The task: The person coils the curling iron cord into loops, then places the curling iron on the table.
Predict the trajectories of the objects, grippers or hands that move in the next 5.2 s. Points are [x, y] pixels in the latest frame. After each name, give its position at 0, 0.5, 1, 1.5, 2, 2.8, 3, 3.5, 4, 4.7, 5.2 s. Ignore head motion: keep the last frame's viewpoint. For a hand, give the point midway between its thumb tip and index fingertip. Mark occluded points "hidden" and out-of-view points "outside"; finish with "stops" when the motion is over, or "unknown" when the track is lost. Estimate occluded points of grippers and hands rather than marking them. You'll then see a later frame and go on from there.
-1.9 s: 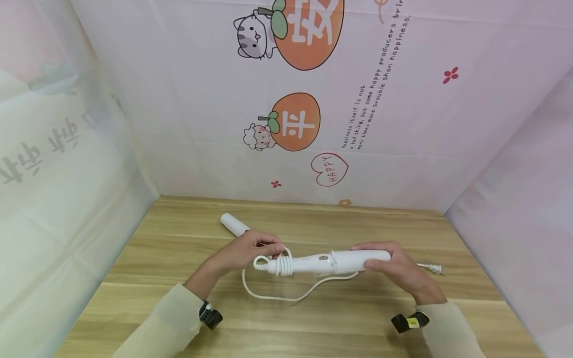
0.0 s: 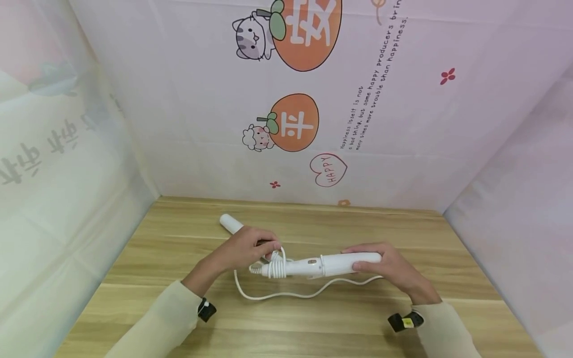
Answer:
white curling iron with cord: [320, 266] [323, 256] [319, 241] [323, 234] [314, 254] [320, 267] [319, 259] [315, 239] [317, 231] [309, 253] [314, 269]
right hand: [354, 259] [358, 252] [353, 243] [354, 236] [347, 252] [356, 258] [355, 253] [350, 239] [349, 234] [342, 253] [350, 260]

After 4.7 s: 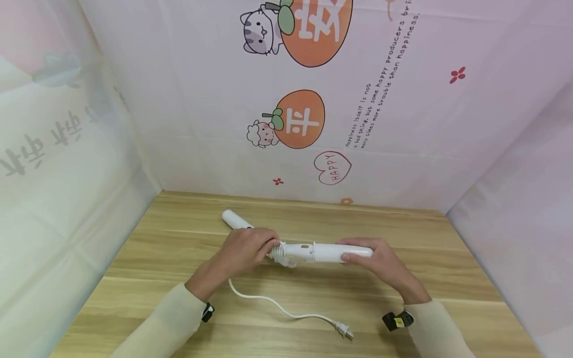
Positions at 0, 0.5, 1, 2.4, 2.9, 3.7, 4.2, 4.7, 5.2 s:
white curling iron with cord: [312, 252] [318, 268] [318, 260] [319, 204] [328, 203] [322, 229] [325, 237] [325, 226] [321, 218]
left hand: [285, 246] [287, 258] [291, 256] [303, 211] [304, 211] [302, 210] [302, 219] [300, 224] [303, 232]
right hand: [345, 252] [354, 259] [355, 254] [351, 207] [357, 208] [354, 228] [359, 234] [361, 226] [355, 220]

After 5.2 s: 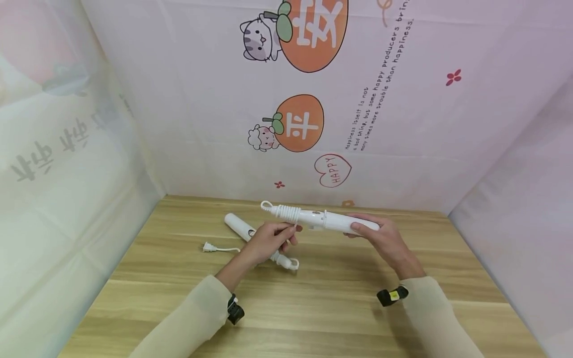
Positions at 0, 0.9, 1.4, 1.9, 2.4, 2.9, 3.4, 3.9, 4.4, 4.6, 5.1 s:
white curling iron with cord: [321, 220] [312, 245] [314, 256] [313, 237] [311, 229] [316, 226] [308, 244] [312, 259] [315, 242] [314, 235] [312, 235]
left hand: [303, 233] [289, 230] [292, 242] [292, 242] [293, 247] [288, 233] [288, 226] [292, 240] unknown
right hand: [355, 221] [344, 242] [347, 249] [347, 235] [343, 228] [345, 228] [341, 242] [346, 253] [349, 240] [347, 235] [344, 235]

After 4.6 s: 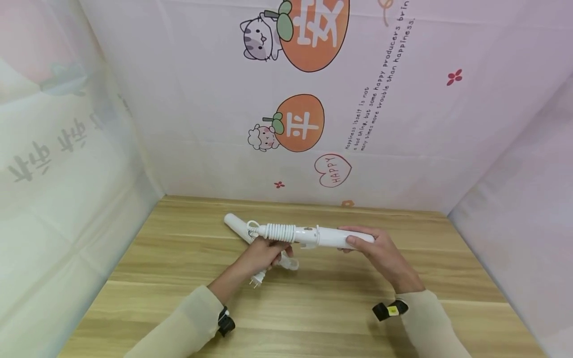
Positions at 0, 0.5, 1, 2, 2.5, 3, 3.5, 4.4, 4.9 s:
white curling iron with cord: [314, 236] [312, 235] [311, 239] [313, 265] [314, 251] [315, 236] [318, 226] [323, 229] [321, 233]
right hand: [347, 236] [345, 235] [342, 239] [349, 256] [348, 247] [347, 239] [348, 231] [346, 240] [344, 245]

